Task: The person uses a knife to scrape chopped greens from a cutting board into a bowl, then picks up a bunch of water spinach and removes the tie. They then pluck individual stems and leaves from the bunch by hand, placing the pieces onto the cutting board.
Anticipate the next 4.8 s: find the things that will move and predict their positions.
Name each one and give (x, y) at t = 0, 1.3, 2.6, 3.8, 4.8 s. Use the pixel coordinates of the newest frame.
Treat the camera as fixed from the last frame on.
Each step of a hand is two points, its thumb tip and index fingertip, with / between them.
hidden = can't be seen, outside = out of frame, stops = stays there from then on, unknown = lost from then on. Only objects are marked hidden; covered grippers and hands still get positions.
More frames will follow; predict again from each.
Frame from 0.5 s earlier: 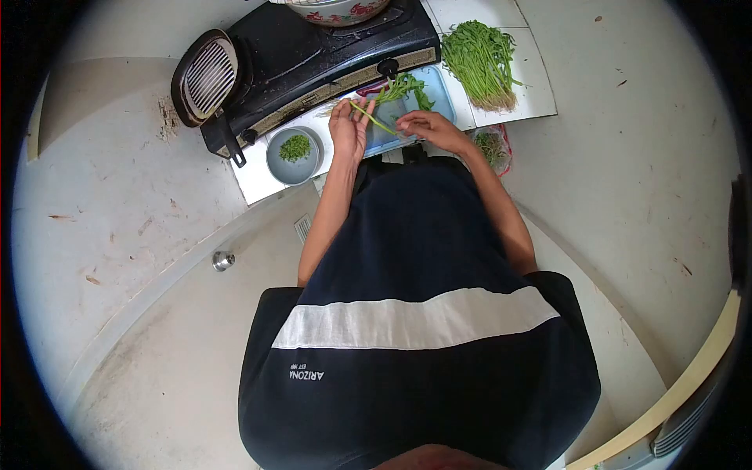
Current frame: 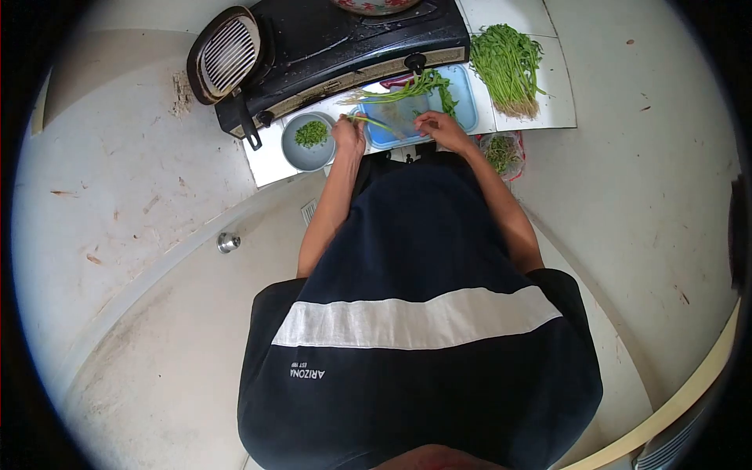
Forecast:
stripped water spinach stem: (375, 122) (397, 124) stops
leafy water spinach stalk: (395, 94) (374, 77) (430, 44) (504, 71) (457, 76)
left hand: (340, 114)/(345, 112) (373, 91)/(375, 87) (394, 89)/(398, 81) (441, 94)/(444, 93) (415, 86)/(413, 78)
right hand: (418, 126)/(415, 123) (403, 116)/(395, 95) (419, 79)/(412, 67) (448, 86)/(451, 90) (453, 112)/(460, 111)

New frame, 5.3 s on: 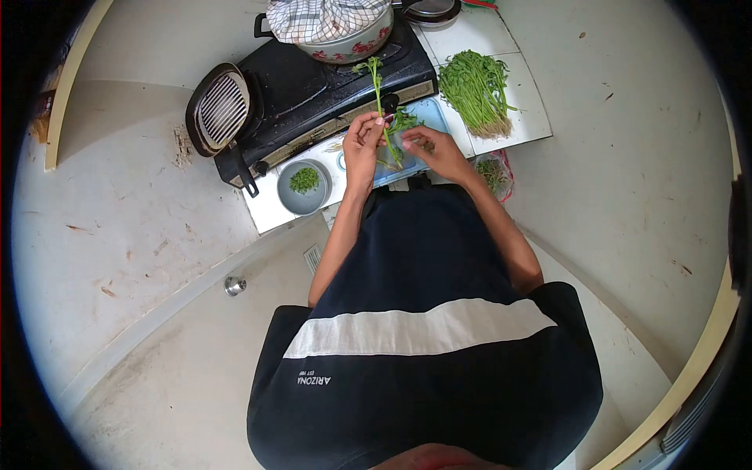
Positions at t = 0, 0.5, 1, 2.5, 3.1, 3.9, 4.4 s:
leafy water spinach stalk: (381, 114) (376, 116) (369, 121) (362, 117) (395, 116) (384, 117) (372, 122)
left hand: (382, 121)/(383, 116) (377, 119)/(377, 114) (368, 121)/(368, 115) (362, 117)/(362, 116) (395, 130)/(392, 126) (387, 126)/(386, 121) (374, 125)/(375, 120)
right hand: (405, 147)/(405, 140) (408, 145)/(402, 143) (404, 148)/(398, 146) (403, 146)/(398, 141) (396, 117)/(400, 116) (418, 116)/(422, 118) (428, 140)/(431, 138)

